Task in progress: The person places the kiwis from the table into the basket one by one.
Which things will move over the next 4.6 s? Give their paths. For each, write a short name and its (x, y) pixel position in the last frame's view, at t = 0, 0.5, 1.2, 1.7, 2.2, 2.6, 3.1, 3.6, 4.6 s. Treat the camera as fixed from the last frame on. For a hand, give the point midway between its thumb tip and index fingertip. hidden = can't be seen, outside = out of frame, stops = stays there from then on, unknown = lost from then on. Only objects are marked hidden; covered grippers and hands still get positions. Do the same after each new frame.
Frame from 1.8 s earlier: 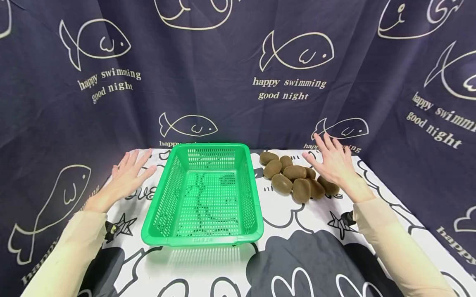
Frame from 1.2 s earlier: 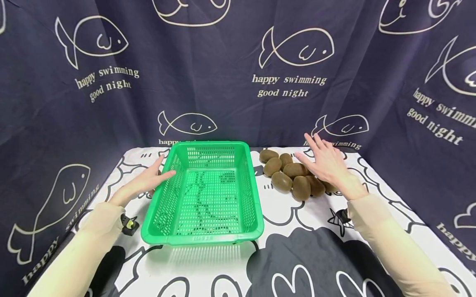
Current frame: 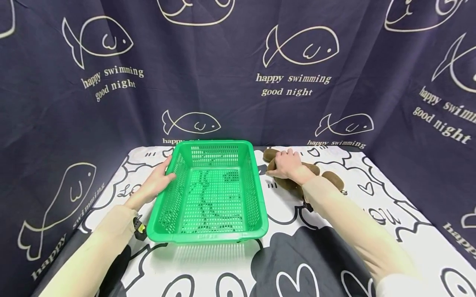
brown kiwi: (274, 167) (273, 168) (272, 165) (272, 154) (275, 151) (270, 149) (258, 146) (241, 146) (210, 149)
right hand: (279, 167) (279, 166) (278, 164) (278, 154) (280, 151) (274, 149) (263, 146) (244, 146) (213, 151)

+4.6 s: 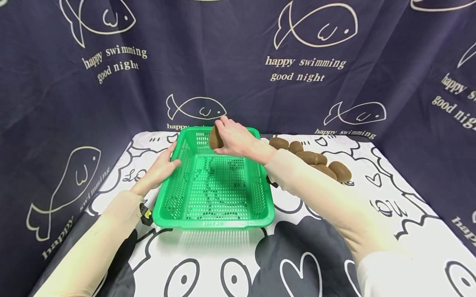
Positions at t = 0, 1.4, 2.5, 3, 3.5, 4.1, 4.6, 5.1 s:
brown kiwi: (216, 138) (199, 159) (210, 167) stops
right hand: (220, 140) (202, 160) (204, 157) (231, 136) (258, 137) (281, 164) (292, 173) (292, 170)

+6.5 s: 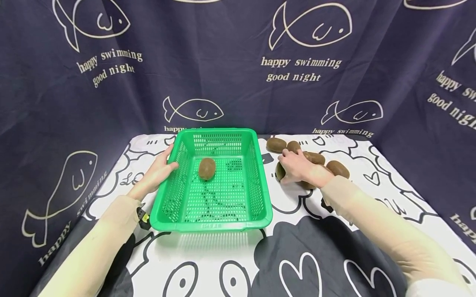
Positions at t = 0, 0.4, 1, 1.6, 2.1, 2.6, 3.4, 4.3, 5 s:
brown kiwi: (282, 171) (277, 160) (273, 147) (264, 141) (243, 148) (232, 161) (238, 180) stops
brown kiwi: (303, 158) (303, 158) (303, 158) (303, 158) (303, 158) (303, 158) (303, 158) (298, 163) (295, 164)
right hand: (287, 174) (282, 163) (277, 147) (266, 142) (244, 150) (234, 163) (239, 153) (299, 152) (299, 161)

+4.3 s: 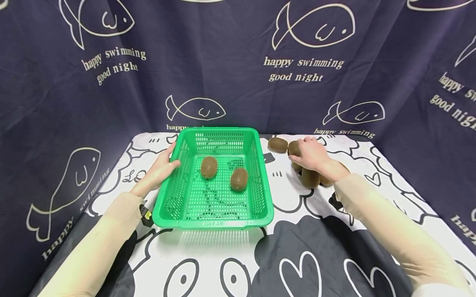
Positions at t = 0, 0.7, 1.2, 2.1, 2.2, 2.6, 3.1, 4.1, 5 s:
brown kiwi: (300, 163) (296, 163) (287, 166) (284, 167) (284, 167) (286, 157) (291, 146) (278, 142) (250, 151)
right hand: (301, 152) (300, 160) (289, 165) (285, 166) (286, 165) (291, 157) (296, 146) (283, 142) (251, 152)

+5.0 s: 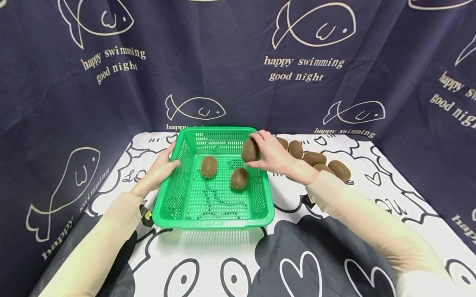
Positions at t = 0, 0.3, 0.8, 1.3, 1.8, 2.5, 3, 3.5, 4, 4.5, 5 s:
brown kiwi: (251, 151) (244, 158) (235, 167) (217, 174) stops
brown kiwi: (301, 176) (301, 176) (301, 176) (298, 172) (296, 170) (296, 170) (295, 171) (295, 172) (296, 165) (297, 154) (294, 152)
right hand: (252, 151) (244, 157) (239, 158) (267, 146) (294, 164) (299, 168) (300, 171) (298, 172) (298, 165) (299, 155) (296, 152)

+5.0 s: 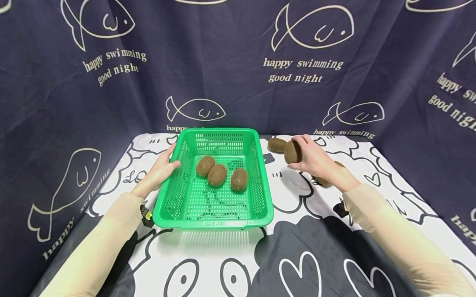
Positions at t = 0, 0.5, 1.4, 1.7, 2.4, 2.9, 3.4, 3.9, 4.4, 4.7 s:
brown kiwi: (293, 153) (285, 152) (266, 161) (260, 167) (252, 183) (245, 202) (231, 198) stops
right hand: (295, 153) (286, 152) (266, 161) (260, 167) (252, 185) (251, 189) (278, 157) (296, 146) (299, 149) (298, 150)

